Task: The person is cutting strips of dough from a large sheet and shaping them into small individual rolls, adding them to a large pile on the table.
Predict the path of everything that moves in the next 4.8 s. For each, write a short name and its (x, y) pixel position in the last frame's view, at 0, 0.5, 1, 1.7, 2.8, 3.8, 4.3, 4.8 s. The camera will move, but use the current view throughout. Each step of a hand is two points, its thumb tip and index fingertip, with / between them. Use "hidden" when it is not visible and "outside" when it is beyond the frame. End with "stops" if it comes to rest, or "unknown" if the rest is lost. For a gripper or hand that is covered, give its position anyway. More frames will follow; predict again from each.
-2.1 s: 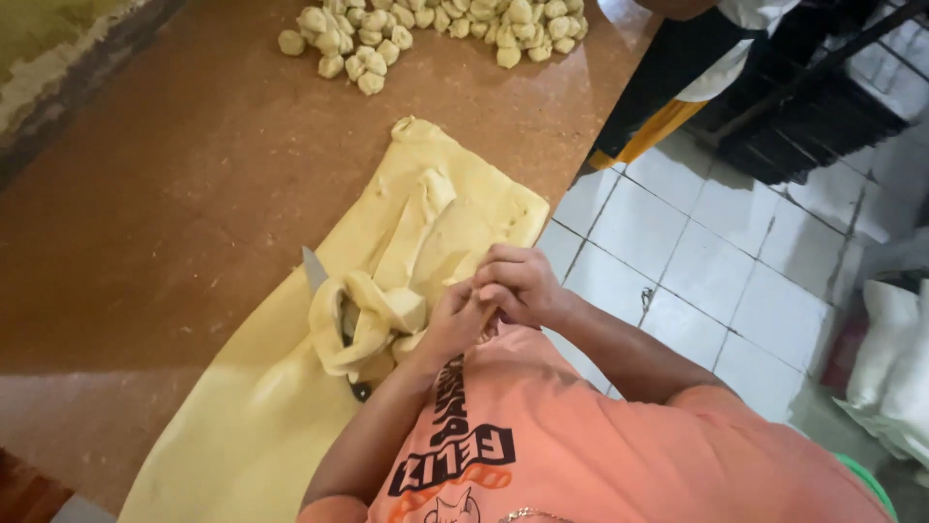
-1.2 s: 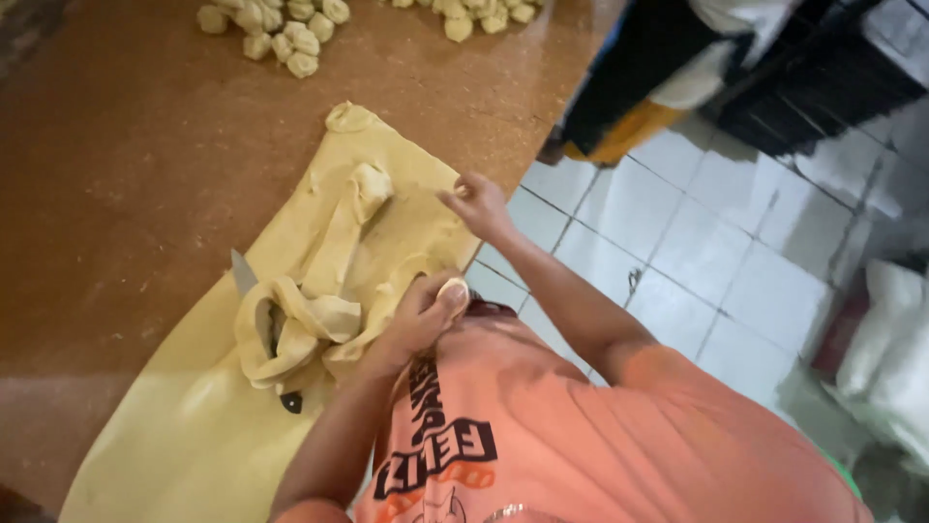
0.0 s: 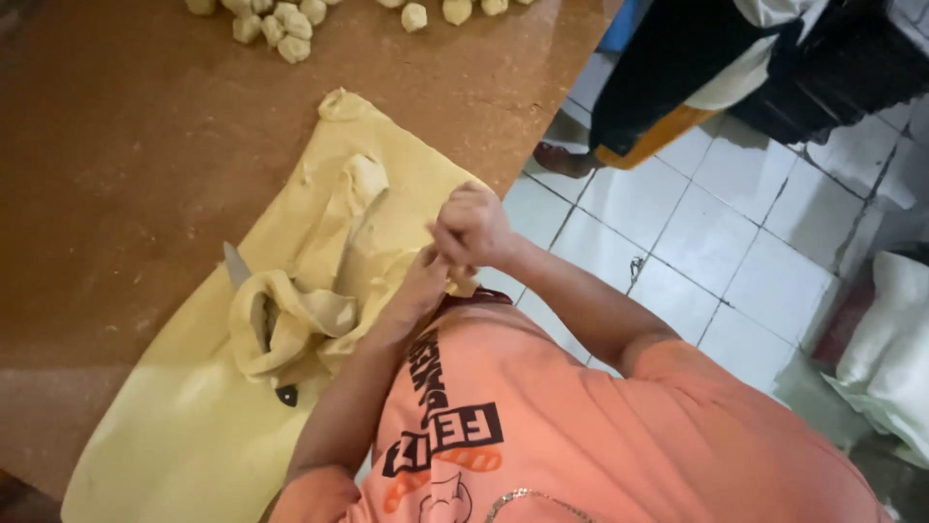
long dough strip: (399, 283) (438, 303) (408, 279) (397, 291) (455, 266) (403, 325) (393, 325) (386, 343)
small dough piece: hidden (458, 188) (420, 30) stops
left hand: (447, 252)/(462, 254) (492, 310)/(479, 291) (464, 238)/(464, 257) (449, 237)/(461, 254) (475, 271)/(478, 259) (431, 283)/(427, 260) (458, 278)/(464, 270) (411, 269)/(425, 290)
right hand: (431, 236)/(449, 246) (444, 197)/(451, 190) (443, 202)/(457, 225) (433, 222)/(444, 238) (441, 171)/(448, 156) (413, 284)/(432, 286) (401, 198)/(417, 193) (398, 261)/(399, 266)

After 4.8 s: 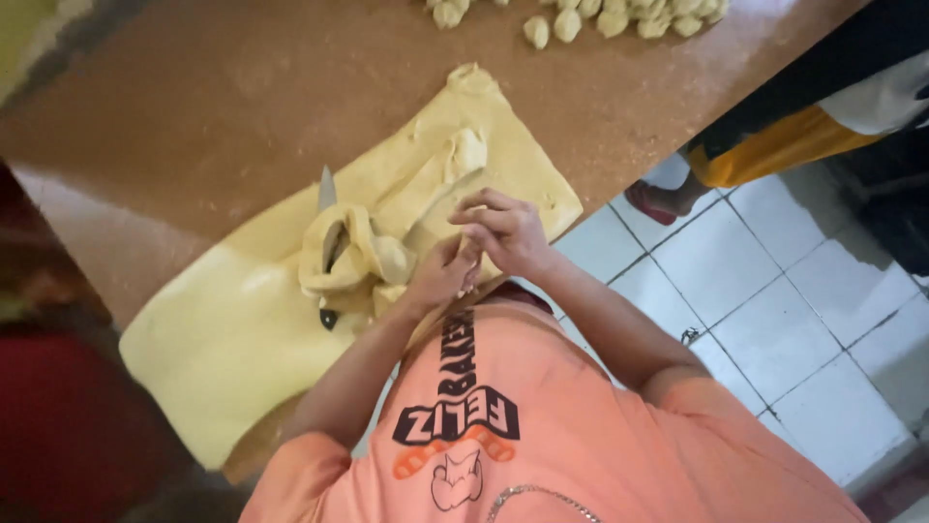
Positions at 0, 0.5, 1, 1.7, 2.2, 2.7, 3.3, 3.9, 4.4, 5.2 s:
long dough strip: (428, 298) (483, 258) (452, 270) (485, 228) (517, 261) (551, 215) (535, 260) (493, 282) (488, 286) (495, 273)
left hand: (474, 241)/(480, 265) (504, 224)/(506, 236) (488, 241)/(499, 227) (493, 220)/(496, 225) (499, 217)/(520, 227) (567, 220)/(569, 219) (554, 229)/(565, 236) (494, 292)/(513, 276) (472, 268)/(501, 250) (483, 252)/(487, 239)
right hand: (468, 226)/(467, 232) (483, 183)/(495, 200) (455, 222)/(473, 229) (474, 162)/(495, 180) (493, 221)/(511, 222) (530, 150)/(541, 178) (540, 207)/(565, 227) (529, 199)/(539, 182) (529, 261)/(538, 266) (543, 268)/(542, 269)

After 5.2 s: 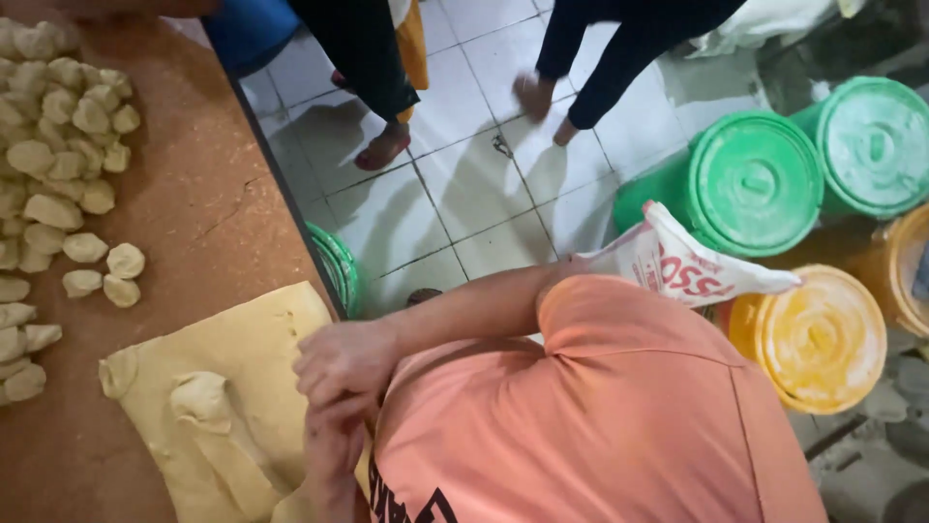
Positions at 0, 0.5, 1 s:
long dough strip: (345, 421) (317, 389) (305, 430)
left hand: (335, 402)/(325, 390) (309, 380)/(323, 377) (330, 393)/(307, 367)
right hand: (322, 425)/(333, 406) (237, 353)/(279, 338) (299, 428)/(289, 418)

